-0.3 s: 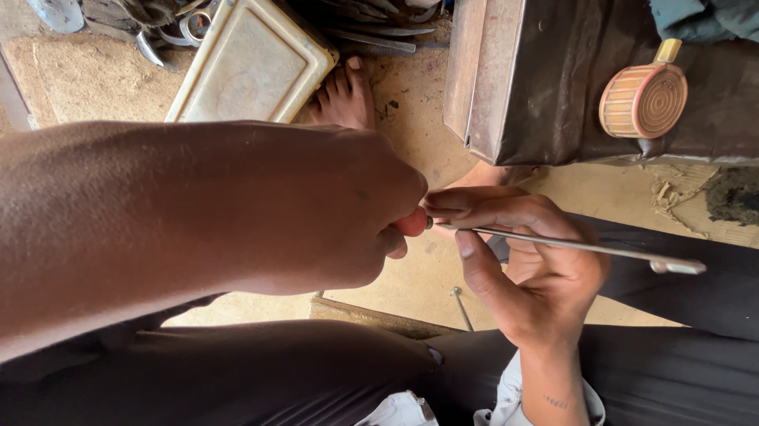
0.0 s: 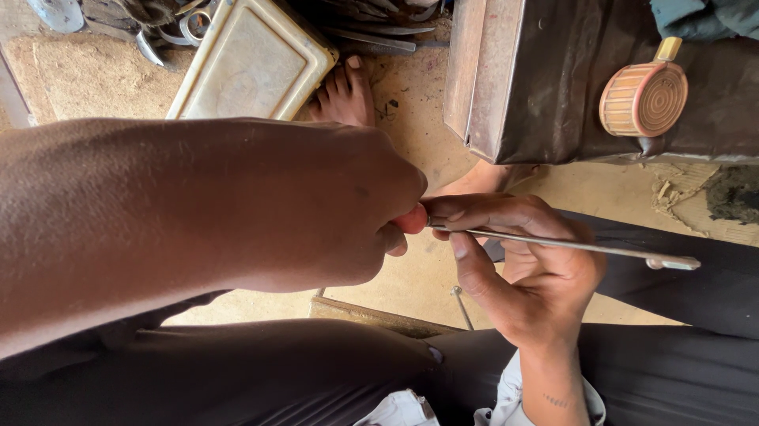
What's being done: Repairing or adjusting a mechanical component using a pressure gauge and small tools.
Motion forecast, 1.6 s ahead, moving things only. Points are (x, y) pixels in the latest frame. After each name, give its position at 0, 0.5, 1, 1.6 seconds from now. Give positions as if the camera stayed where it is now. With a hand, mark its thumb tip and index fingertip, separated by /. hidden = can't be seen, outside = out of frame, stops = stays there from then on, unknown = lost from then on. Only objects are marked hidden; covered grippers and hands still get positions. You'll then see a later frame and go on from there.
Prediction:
thin bent metal pipe with end nut: (572, 245) (575, 243) (580, 223) (574, 217)
left hand: (384, 235)/(388, 245) (377, 208)/(387, 223) (376, 221)/(390, 234) (360, 233)/(377, 243)

